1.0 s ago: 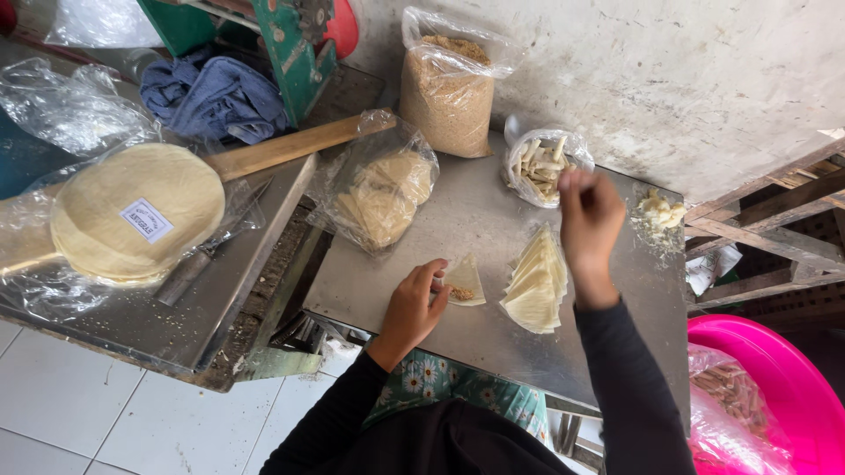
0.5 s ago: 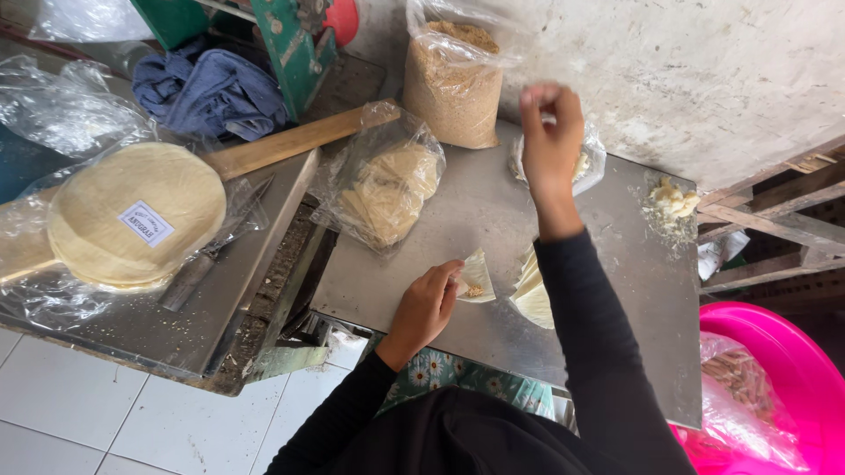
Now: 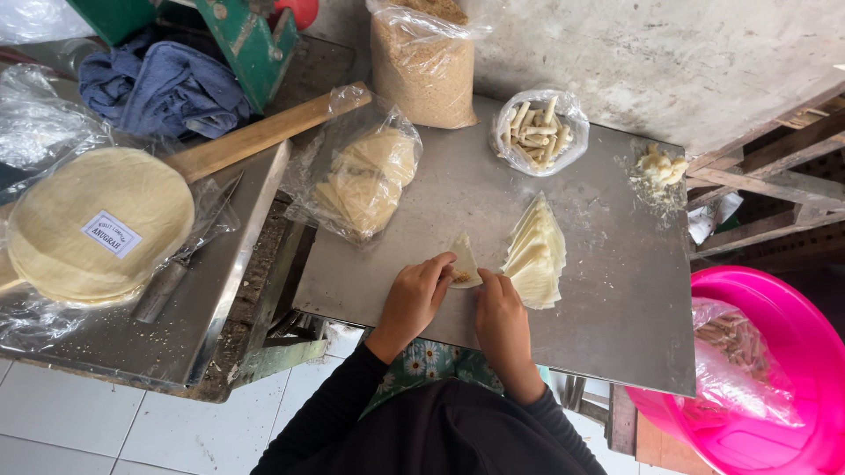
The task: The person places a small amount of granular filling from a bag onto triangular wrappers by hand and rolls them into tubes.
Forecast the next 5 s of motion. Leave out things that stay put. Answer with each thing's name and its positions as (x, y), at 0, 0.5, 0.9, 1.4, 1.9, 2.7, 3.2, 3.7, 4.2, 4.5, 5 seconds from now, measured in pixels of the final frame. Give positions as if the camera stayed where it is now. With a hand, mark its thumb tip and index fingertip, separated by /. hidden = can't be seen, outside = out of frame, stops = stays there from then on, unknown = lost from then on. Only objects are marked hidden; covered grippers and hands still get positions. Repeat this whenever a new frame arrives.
triangular pastry wrapper: (461, 265) (461, 261) (461, 260) (462, 259) (460, 260) (453, 260) (456, 263) (456, 263) (455, 260) (455, 261) (455, 242)
left hand: (451, 279)/(452, 257) (451, 280)/(456, 256) (451, 285)/(452, 251) (451, 280)/(455, 258) (452, 286)/(454, 260) (444, 267)/(442, 242) (454, 270)/(452, 258) (447, 270)/(454, 253) (452, 259)/(450, 238) (452, 259)/(452, 247) (448, 232)/(439, 197)
right hand: (480, 292)/(479, 270) (469, 283)/(469, 265) (463, 283)/(456, 270) (460, 282)/(455, 272) (459, 281)/(457, 273) (457, 270)/(464, 265) (462, 271)/(464, 271) (461, 274)/(464, 268) (462, 261)/(466, 259) (463, 265)/(465, 261) (456, 233)/(470, 225)

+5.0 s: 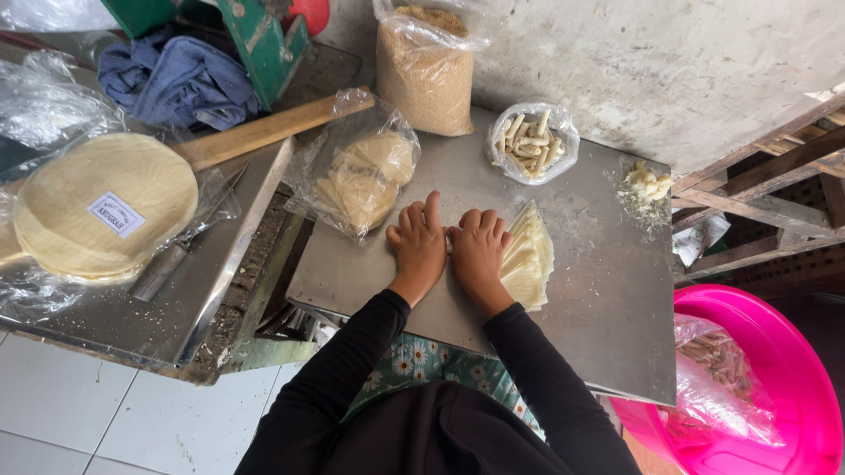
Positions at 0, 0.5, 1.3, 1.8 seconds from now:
triangular pastry wrapper: (449, 239) (448, 236) (551, 111) (551, 111)
left hand: (442, 230)/(435, 195) (444, 245)/(441, 207) (493, 292)/(493, 261) (494, 281)/(503, 262)
right hand: (450, 231)/(464, 224) (455, 238)/(457, 228) (567, 159)/(584, 150) (503, 297)/(511, 282)

